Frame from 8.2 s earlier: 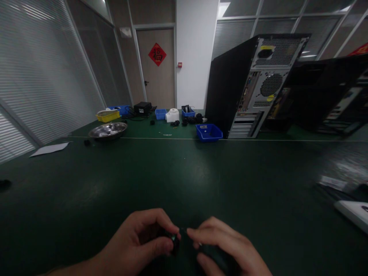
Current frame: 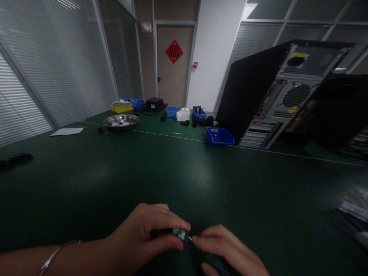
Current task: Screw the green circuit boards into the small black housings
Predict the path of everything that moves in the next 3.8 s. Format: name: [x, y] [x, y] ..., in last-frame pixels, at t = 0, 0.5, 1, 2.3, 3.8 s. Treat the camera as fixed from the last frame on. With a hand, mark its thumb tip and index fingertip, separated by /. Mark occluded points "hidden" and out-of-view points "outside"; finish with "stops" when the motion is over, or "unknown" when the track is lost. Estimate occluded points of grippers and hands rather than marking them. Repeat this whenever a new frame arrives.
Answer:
small black housing with green circuit board: [178, 234] [178, 237] [172, 251] [193, 253] [191, 260]
screwdriver with dark green handle: hidden hidden [221, 253] [229, 267] hidden
left hand: [184, 249]/[194, 233] [187, 252]/[195, 238] outside outside/[199, 239] outside/[201, 244]

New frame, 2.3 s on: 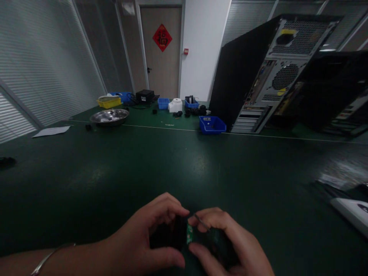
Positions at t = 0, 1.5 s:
left hand: [185, 270]/[190, 220] [184, 262]/[191, 224]

